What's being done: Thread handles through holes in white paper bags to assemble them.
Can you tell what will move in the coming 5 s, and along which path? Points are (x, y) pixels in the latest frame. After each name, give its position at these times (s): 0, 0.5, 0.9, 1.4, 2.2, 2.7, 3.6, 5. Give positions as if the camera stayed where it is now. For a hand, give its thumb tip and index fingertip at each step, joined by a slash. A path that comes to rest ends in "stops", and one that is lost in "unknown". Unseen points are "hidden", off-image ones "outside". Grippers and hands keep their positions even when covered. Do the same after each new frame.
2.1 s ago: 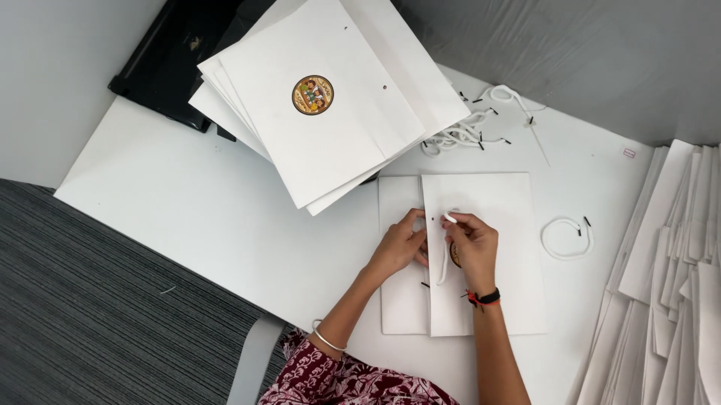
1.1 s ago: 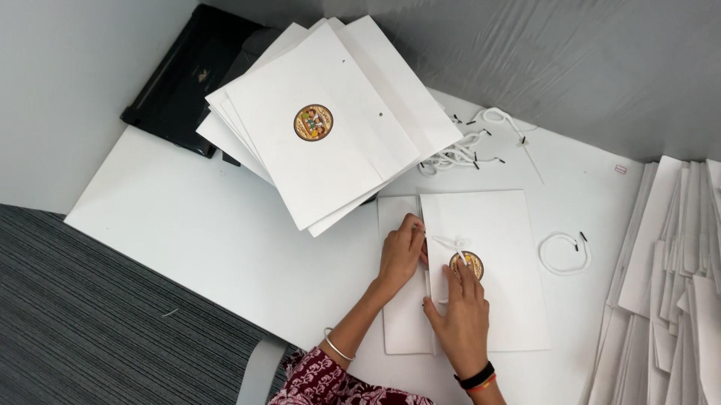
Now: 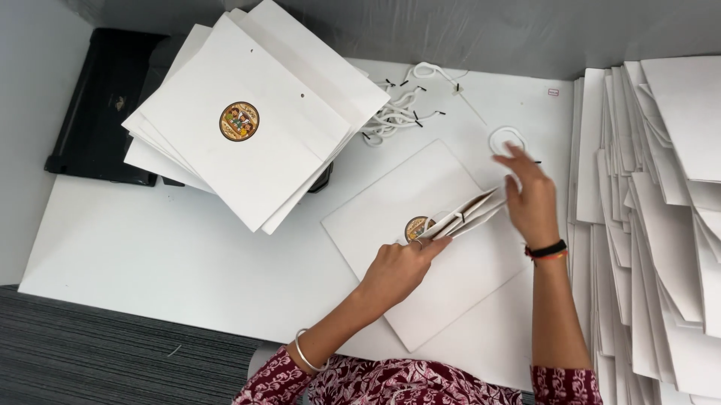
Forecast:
white paper bag with round logo: (434, 242) (430, 226) (425, 228) (428, 227) (426, 226) (424, 228) (427, 219) (426, 228)
white cord handle with black tips: (496, 137) (499, 149) (503, 166) (469, 212) (471, 216) (470, 212) (478, 213) (471, 265)
left hand: (420, 255)/(443, 235) (436, 236)/(437, 212) (409, 243)/(435, 230) (423, 260)/(425, 247) (425, 265)/(428, 253) (422, 254)/(420, 244) (448, 231)/(428, 208) (428, 226)/(434, 204)
right hand: (508, 184)/(493, 161) (529, 183)/(529, 175) (534, 207)/(537, 205) (446, 264)/(443, 258) (443, 263)/(451, 245) (441, 251)/(441, 237) (458, 237)/(452, 230) (480, 223)/(481, 213)

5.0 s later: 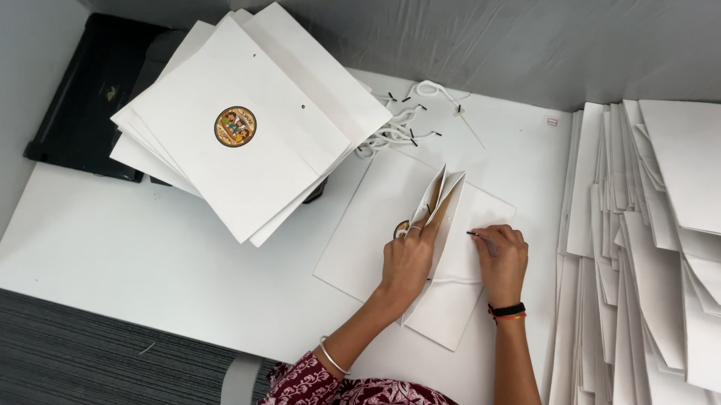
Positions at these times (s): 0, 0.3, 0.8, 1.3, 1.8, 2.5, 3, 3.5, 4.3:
white cord handle with black tips: (400, 227) (400, 228) (400, 227) (401, 230) (416, 227) (439, 222) (353, 240) (442, 244) (436, 235)
white cord handle with black tips: (464, 281) (454, 280) (452, 280) (446, 281) (471, 283) (469, 280) (518, 265) (484, 269) (489, 291)
left hand: (422, 240)/(428, 218) (440, 243)/(432, 218) (443, 249)/(432, 213) (442, 252)/(435, 216) (445, 252)/(434, 214) (433, 250)/(435, 231) (334, 237)/(344, 223) (432, 266)/(433, 253) (440, 292)/(436, 245)
right hand: (474, 238)/(475, 228) (461, 223)/(458, 218) (456, 221)/(457, 212) (449, 218)/(449, 214) (478, 231)/(484, 208) (472, 246)/(469, 234) (520, 257)/(519, 243) (494, 257)/(490, 243) (493, 278)/(503, 271)

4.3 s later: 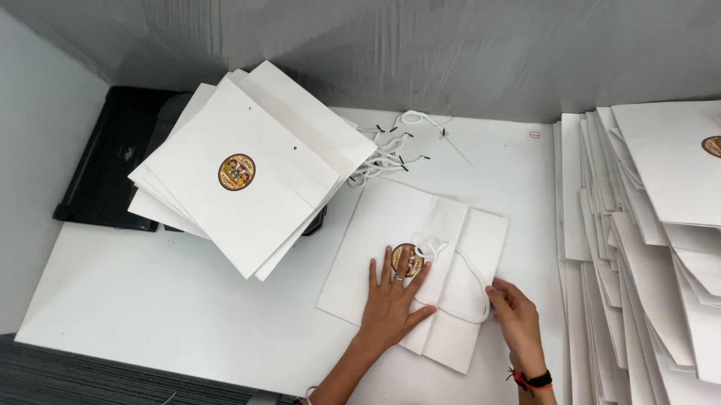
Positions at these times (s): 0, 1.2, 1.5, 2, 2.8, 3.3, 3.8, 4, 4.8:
white paper bag with round logo: (417, 272) outside outside outside hidden hidden hidden hidden hidden
white cord handle with black tips: (426, 252) outside outside hidden hidden hidden hidden hidden hidden
white cord handle with black tips: (484, 301) outside outside hidden hidden hidden hidden hidden hidden
white paper bag with round logo: (255, 168) (255, 168) (255, 168) (255, 168) (255, 168) (245, 153) (407, 266) (414, 276) (404, 298)
white cord handle with black tips: hidden hidden hidden hidden (386, 156) (409, 182) (428, 191) (435, 195) (444, 200)
left hand: (436, 307)/(426, 262) (422, 261)/(423, 241) (425, 259)/(426, 239) (412, 254)/(408, 235) (325, 252)/(331, 249) (273, 218)/(259, 201) (443, 352)/(435, 354) (465, 351)/(457, 334) (418, 258)/(406, 253)
right hand: (487, 287)/(498, 280) outside outside (434, 236)/(454, 210) (413, 167)/(406, 164) (439, 194)/(439, 190) (460, 206)/(455, 204) (476, 208)/(472, 199) (455, 237)/(449, 236)

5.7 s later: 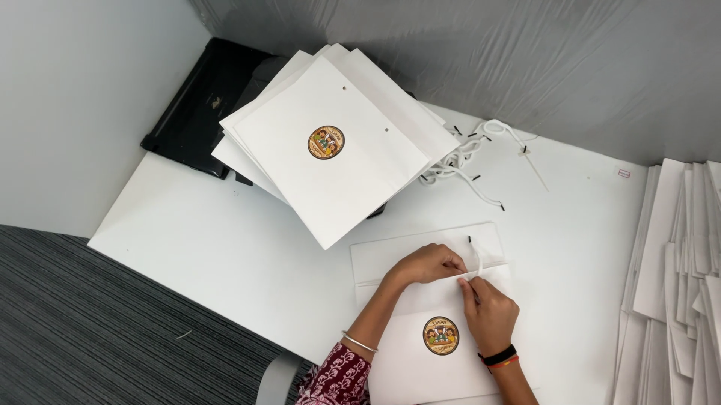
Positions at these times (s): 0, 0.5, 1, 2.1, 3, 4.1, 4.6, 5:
white paper bag with round logo: (436, 317) (437, 313) (430, 316) (434, 306) (438, 310) (440, 292) stops
white cord handle with black tips: (479, 261) (468, 266) (442, 261) (394, 295) (395, 295) (456, 317) (460, 321) hidden
left hand: (459, 274)/(462, 274) (466, 252)/(459, 256) (446, 241)/(448, 234) (392, 293)/(383, 305) (403, 297)/(393, 298) (405, 290)/(408, 292) (449, 302)/(426, 279) (449, 302)/(427, 276)
right hand: (463, 278)/(471, 292) (454, 290)/(460, 292) (446, 294)/(450, 295) (412, 282)/(404, 272) (401, 290)/(397, 290) (470, 295)/(463, 293) (465, 300)/(463, 290) (470, 284)/(469, 270)

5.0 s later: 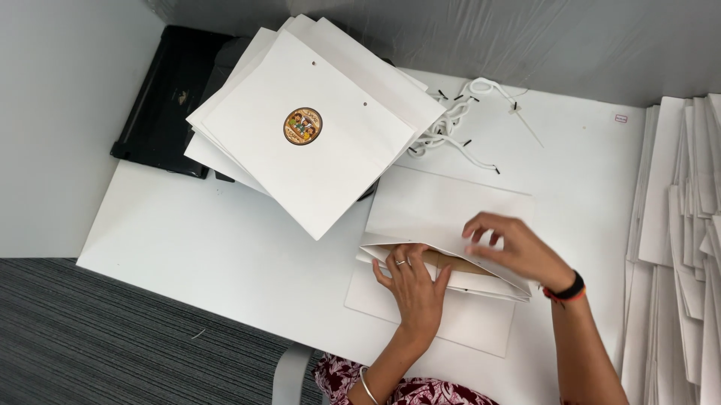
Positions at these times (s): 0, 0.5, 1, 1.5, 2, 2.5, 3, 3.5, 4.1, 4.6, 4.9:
white cord handle with black tips: (460, 147) (449, 149) (434, 223) (437, 222) (438, 222) (519, 227) (508, 233) (420, 242) (470, 247) stops
left hand: (450, 270)/(423, 246) (443, 271)/(447, 259) (463, 282)/(457, 268) (467, 287)/(460, 273) (460, 287)/(459, 281) (461, 281)/(455, 288) (412, 269)/(410, 264) (406, 264)/(406, 256) (410, 264)/(407, 255) stops
right hand: (468, 249)/(466, 234) (483, 176)/(478, 167) (473, 271)/(469, 271) (472, 274)/(470, 273) (470, 273)/(472, 277) (522, 171)/(502, 181) (498, 181)/(487, 180) (419, 249)/(415, 246) (412, 253)/(400, 250) (417, 248)/(412, 246) (414, 256)/(403, 243)

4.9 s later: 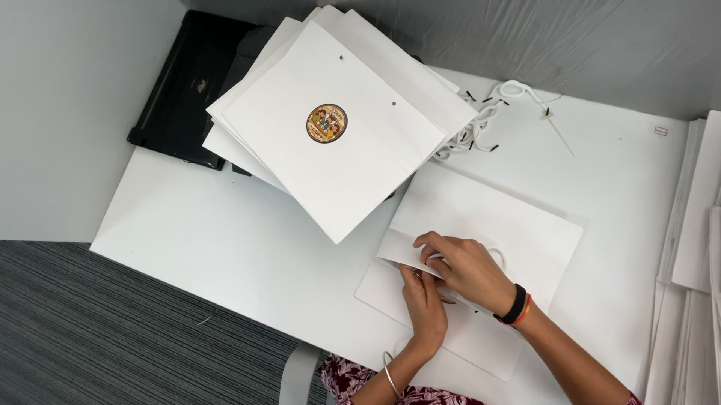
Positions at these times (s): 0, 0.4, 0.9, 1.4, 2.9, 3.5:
white paper bag with round logo: (469, 270) (470, 268) (470, 268) (459, 284) outside outside
white cord handle with black tips: hidden hidden hidden (441, 252) outside outside
white cord handle with black tips: (491, 249) (445, 256) (482, 229) (477, 209) outside hidden
left hand: (426, 268)/(422, 253) (424, 271)/(427, 252) (441, 277)/(450, 293) (487, 289)/(482, 253) (458, 276)/(460, 259) (457, 270)/(458, 257)
right hand: (431, 260)/(420, 246) (440, 261)/(426, 244) (495, 224)/(494, 208) (557, 289)/(559, 303) outside outside

